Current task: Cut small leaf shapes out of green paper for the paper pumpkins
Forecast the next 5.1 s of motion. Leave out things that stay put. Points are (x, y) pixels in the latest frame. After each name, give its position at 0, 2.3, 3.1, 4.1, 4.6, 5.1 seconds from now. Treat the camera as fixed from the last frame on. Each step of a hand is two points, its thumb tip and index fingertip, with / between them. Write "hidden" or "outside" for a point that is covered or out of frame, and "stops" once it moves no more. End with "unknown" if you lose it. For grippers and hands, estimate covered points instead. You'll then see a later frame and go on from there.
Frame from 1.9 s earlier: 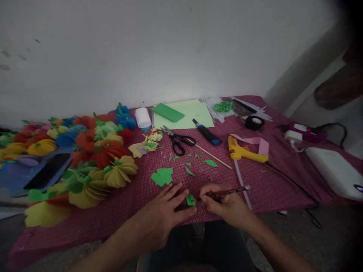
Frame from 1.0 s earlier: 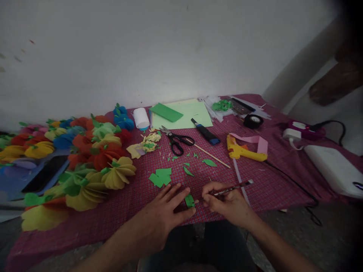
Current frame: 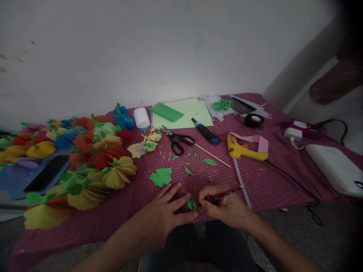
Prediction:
red pencil: (222, 194) (222, 177) (205, 196) (210, 202) (212, 206) (225, 200)
green paper leaf: (191, 204) (206, 159) hidden (210, 161) stops
green paper leaf: (189, 171) (189, 171) (185, 167) (189, 189) (198, 193) (197, 190)
left hand: (169, 225)/(198, 215) (165, 176)/(176, 167) (175, 172)/(180, 173) (182, 186)/(184, 191) (182, 203)/(194, 202) (185, 208)/(199, 201)
right hand: (203, 204)/(202, 207) (210, 167)/(208, 166) (188, 176)/(188, 175) (188, 188)/(191, 184) (199, 189)/(197, 187) (205, 184)/(201, 177)

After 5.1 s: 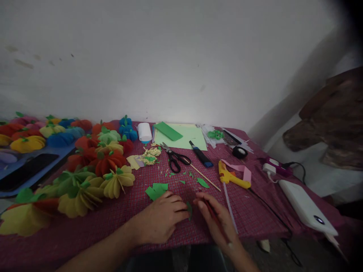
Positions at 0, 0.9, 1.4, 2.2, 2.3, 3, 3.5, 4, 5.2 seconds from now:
red pencil: (216, 221) (220, 210) (220, 209) (218, 208) (218, 208) (218, 208) (219, 207) (218, 205) (224, 199)
left hand: (178, 226)/(192, 220) (172, 226)/(194, 217) (171, 225)/(195, 217) (171, 227)/(195, 217) (170, 228)/(194, 216) (163, 232)/(195, 220) (163, 233)/(195, 220) (163, 233)/(195, 223) (161, 235)/(193, 218)
right hand: (200, 203)/(195, 196) (200, 206)/(196, 208) (199, 206)/(196, 207) (198, 204)/(195, 205) (198, 204)/(195, 205) (199, 203)/(195, 204) (199, 205)/(196, 207) (200, 207)/(197, 210) (205, 200)/(203, 202)

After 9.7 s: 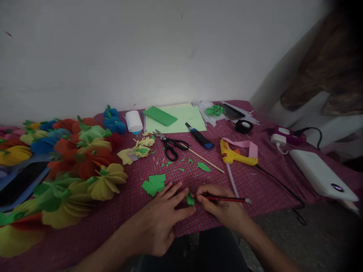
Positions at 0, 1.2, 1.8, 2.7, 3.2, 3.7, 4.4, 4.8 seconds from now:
red pencil: (223, 199) (225, 196) (226, 195) (231, 192) (249, 197) (225, 208) (223, 172) (234, 174)
green paper leaf: (191, 200) (190, 200) (191, 200) (191, 200) (191, 201) (191, 201) (204, 167) (237, 165)
left hand: (164, 233)/(197, 209) (163, 234)/(197, 210) (164, 234)/(198, 211) (163, 233)/(199, 215) (155, 239)/(176, 230) (191, 243)/(204, 224) (173, 232)/(186, 218) (158, 206)/(169, 194)
right hand: (200, 197)/(197, 200) (202, 199)/(202, 204) (203, 199)/(202, 204) (208, 197)/(208, 201) (223, 179)/(215, 178) (207, 200)/(204, 198) (207, 169)/(208, 165) (229, 168)/(224, 163)

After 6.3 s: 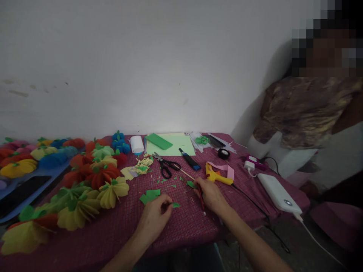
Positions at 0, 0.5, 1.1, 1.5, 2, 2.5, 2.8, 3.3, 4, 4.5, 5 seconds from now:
red pencil: (201, 199) (200, 191) (202, 187) (203, 186) (198, 197) (208, 187) (201, 191) (195, 216) (199, 220) (211, 221) (204, 228)
green paper leaf: (191, 184) (193, 183) (192, 181) (193, 179) (185, 202) (185, 202) (185, 202) (184, 201) (187, 201) stops
left hand: (170, 206)/(174, 208) (168, 205)/(171, 208) (168, 206)/(171, 208) (169, 206)/(173, 207) (168, 207)/(172, 208) (168, 206)/(172, 208) (169, 206)/(173, 208) (169, 203)/(171, 208) (173, 210)/(186, 200) (179, 203)/(187, 194) (182, 199)/(189, 196)
right hand: (198, 189)/(196, 189) (201, 184)/(195, 184) (196, 183)/(197, 181) (195, 180)/(198, 180) (195, 188)/(194, 187) (194, 183)/(195, 183) (195, 182)/(194, 183) (192, 201)/(185, 200) (194, 208)/(192, 206) (202, 202)/(199, 200) (201, 209)/(193, 206)

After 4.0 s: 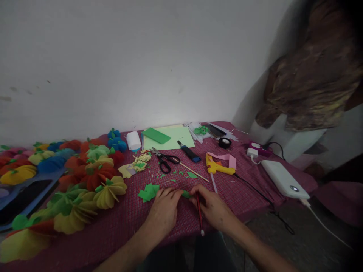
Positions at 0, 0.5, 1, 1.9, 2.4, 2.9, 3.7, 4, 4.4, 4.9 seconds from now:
red pencil: (200, 214) (211, 214) (204, 221) (204, 221) (207, 225) (210, 207) (206, 235) (220, 220) (210, 196) (206, 195)
green paper leaf: (186, 195) (187, 193) (188, 193) (188, 193) (188, 195) (190, 199) (183, 207) stops
left hand: (173, 205)/(185, 194) (178, 197)/(187, 188) (182, 193)/(189, 189) (181, 193)/(185, 178) (179, 191)/(183, 176) (185, 192)/(194, 175) (178, 198)/(191, 182) (170, 197)/(181, 194) (178, 242)/(187, 214) (178, 252)/(188, 217)
right hand: (194, 202)/(191, 200) (202, 196)/(198, 193) (201, 203)/(193, 200) (201, 202)/(192, 198) (202, 204)/(195, 202) (198, 194)/(198, 194) (198, 222)/(191, 222) (199, 205)/(193, 205) (192, 194)/(188, 194) (191, 198)/(187, 196)

